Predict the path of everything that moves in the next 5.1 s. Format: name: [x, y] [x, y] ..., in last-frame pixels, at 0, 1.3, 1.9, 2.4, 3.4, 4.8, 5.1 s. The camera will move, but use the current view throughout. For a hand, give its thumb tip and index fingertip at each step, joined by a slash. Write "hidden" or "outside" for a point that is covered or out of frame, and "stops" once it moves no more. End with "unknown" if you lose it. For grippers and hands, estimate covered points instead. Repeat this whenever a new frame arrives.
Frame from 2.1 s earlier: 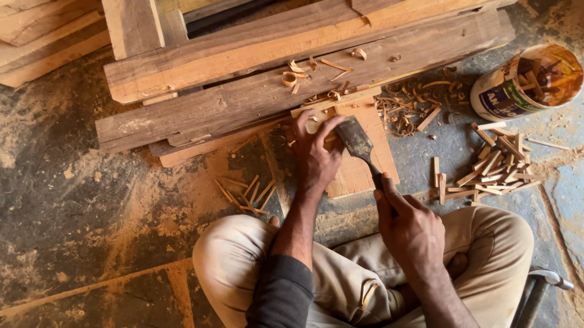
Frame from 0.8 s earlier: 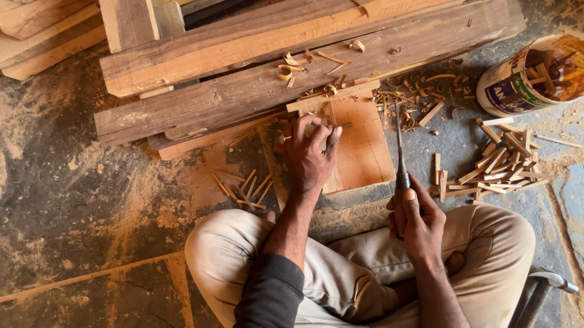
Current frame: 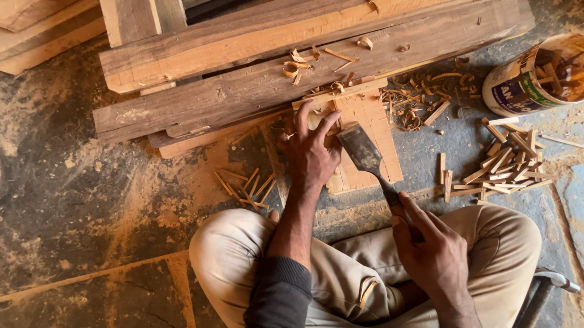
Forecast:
wide-bladed chisel with wooden handle: [385, 185] [359, 157] [363, 156] [411, 147] [365, 139] [373, 156] [374, 157]
small light wooden peg: [443, 168] [443, 168] [443, 168] [443, 168] [443, 168] hidden [332, 122]
left hand: [341, 144]/[335, 113] [344, 142]/[342, 119] [346, 139]/[330, 115] [314, 121]/[311, 111] [417, 172]/[432, 167] [315, 117]/[327, 117] [310, 111]/[330, 104]
right hand: [396, 219]/[405, 191] [358, 187]/[367, 162] [368, 182]/[373, 163] [416, 177]/[407, 154] [369, 181]/[380, 155] [373, 182]/[374, 157] [376, 186]/[378, 160]

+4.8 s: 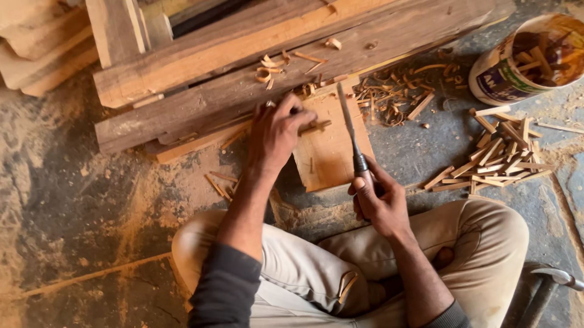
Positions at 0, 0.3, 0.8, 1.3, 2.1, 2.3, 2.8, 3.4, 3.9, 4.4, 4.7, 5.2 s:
wide-bladed chisel with wooden handle: [358, 153] [361, 154] [367, 154] [382, 171] [384, 175] [380, 178] [373, 181] [360, 183] [350, 154] [362, 169] [354, 152] [408, 160]
small light wooden peg: hidden [320, 121] [323, 112] [323, 115] [329, 113] [331, 113] [333, 113] [333, 116] [335, 114] [332, 110] stops
left hand: [301, 117]/[313, 117] [297, 112]/[316, 103] [331, 133]/[331, 124] [335, 133]/[331, 127] [333, 133]/[334, 133] [336, 135]/[333, 118] [339, 139]/[334, 117] [338, 135]/[338, 129] [342, 138]/[340, 130] [342, 140]/[321, 114] [342, 141]/[320, 118] [337, 131]/[327, 131]
right hand: [357, 179]/[361, 154] [362, 183]/[366, 157] [368, 182]/[374, 157] [390, 210]/[402, 178] [391, 214]/[406, 185] [389, 216]/[398, 185] [385, 218]/[387, 190] [361, 214]/[369, 192] [352, 183]/[358, 158] [362, 201]/[369, 176] [354, 180]/[362, 155] [410, 188]/[414, 169]

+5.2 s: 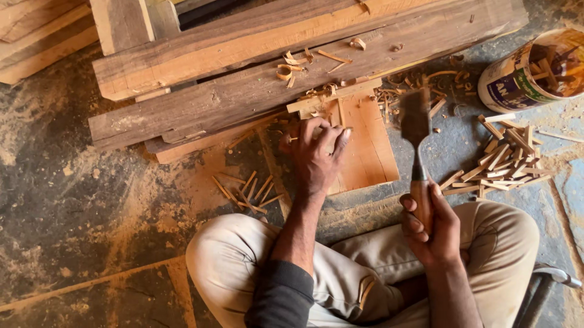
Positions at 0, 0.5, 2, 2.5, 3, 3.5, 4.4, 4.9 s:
wide-bladed chisel with wooden handle: [418, 164] [436, 212] [377, 187] [370, 180] [367, 166] [395, 163] [380, 186] [362, 156]
left hand: [349, 133]/[338, 133] [346, 132]/[338, 135] [345, 145]/[348, 130] [345, 142]/[348, 129] [344, 139]/[346, 126] [352, 138]/[341, 124] [349, 146]/[346, 125] [344, 143]/[348, 128]
right hand: [421, 191]/[422, 172] [446, 243]/[451, 221] [382, 225]/[389, 198] [371, 211]/[377, 184] [366, 200]/[372, 172] [408, 186]/[402, 168] [387, 223]/[393, 197] [361, 185]/[369, 158]

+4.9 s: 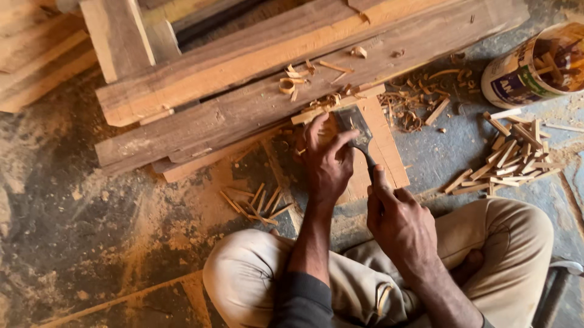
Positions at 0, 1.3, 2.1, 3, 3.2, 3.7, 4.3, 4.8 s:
wide-bladed chisel with wooden handle: [370, 161] [411, 182] [413, 184] [398, 192] [393, 192] [377, 184] [402, 165] [404, 157]
small light wooden peg: hidden [345, 119] [343, 120] [342, 120] [343, 120] [343, 120] [343, 121] [323, 125]
left hand: [349, 148]/[352, 134] [352, 144]/[344, 143] [351, 143]/[346, 133] [351, 148]/[345, 126] [349, 153]/[345, 125] [349, 152]/[349, 130] [348, 140]/[335, 124] [309, 135]/[309, 123]
right hand: [370, 190]/[376, 163] [422, 206]/[424, 185] [425, 216]/[431, 192] [408, 229]/[416, 198] [401, 224]/[405, 197] [378, 215]/[384, 190] [422, 183]/[406, 168] [422, 179]/[406, 159]

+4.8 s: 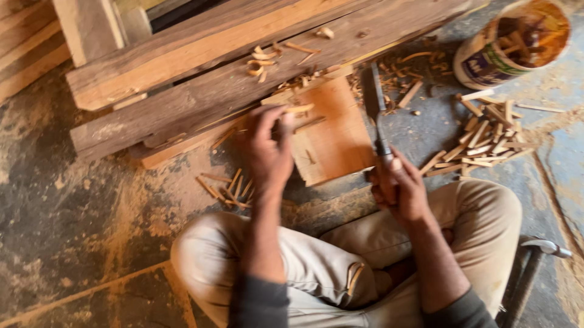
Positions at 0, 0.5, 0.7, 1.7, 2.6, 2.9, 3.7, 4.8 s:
wide-bladed chisel with wooden handle: [381, 141] [347, 144] [342, 143] [351, 146] [362, 147] [362, 147] [378, 166] [351, 172]
small light wooden peg: [297, 109] [300, 164] hidden hidden hidden hidden hidden hidden
small square wooden peg: hidden hidden hidden [323, 124] [295, 116] [307, 119] [312, 112] hidden
left hand: [284, 119]/[283, 107] [343, 190]/[361, 182] [430, 163]/[437, 151] [325, 139]/[313, 138] [295, 124]/[292, 124] [312, 134]/[301, 141] [324, 134]/[314, 112] [321, 138]/[320, 125]
right hand: [397, 162]/[384, 144] [348, 175]/[355, 149] [348, 168]/[352, 144] [351, 175]/[356, 151] [361, 178]/[369, 154] [361, 178]/[370, 153] [394, 207]/[400, 172] [359, 205]/[363, 177]

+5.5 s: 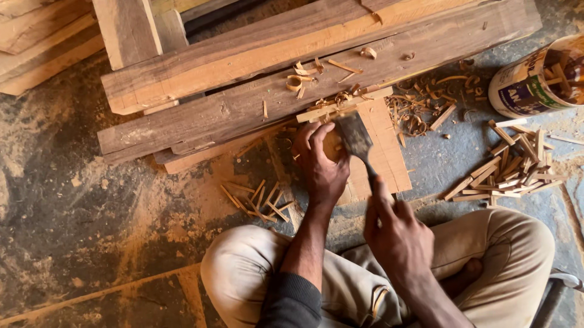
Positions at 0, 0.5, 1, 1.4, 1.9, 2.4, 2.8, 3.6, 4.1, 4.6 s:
wide-bladed chisel with wooden handle: [370, 171] [413, 171] [415, 181] [411, 188] [388, 195] [365, 169] [378, 194] [371, 185] [360, 166] [411, 179]
left hand: [347, 148]/[330, 126] [351, 146]/[343, 141] [353, 145]/[341, 151] [354, 144]/[340, 140] [342, 157]/[341, 128] [344, 148]/[345, 137] [350, 144]/[342, 137] [341, 157]/[349, 139] [342, 152]/[346, 135] [347, 145]/[342, 136]
right hand: [371, 201]/[377, 176] [428, 199]/[422, 180] [427, 214]/[427, 194] [419, 221]/[430, 196] [398, 232]/[403, 205] [365, 201]/[371, 175] [381, 230]/[387, 203] [372, 221]/[378, 189] [361, 197]/[367, 170] [421, 210]/[428, 188]

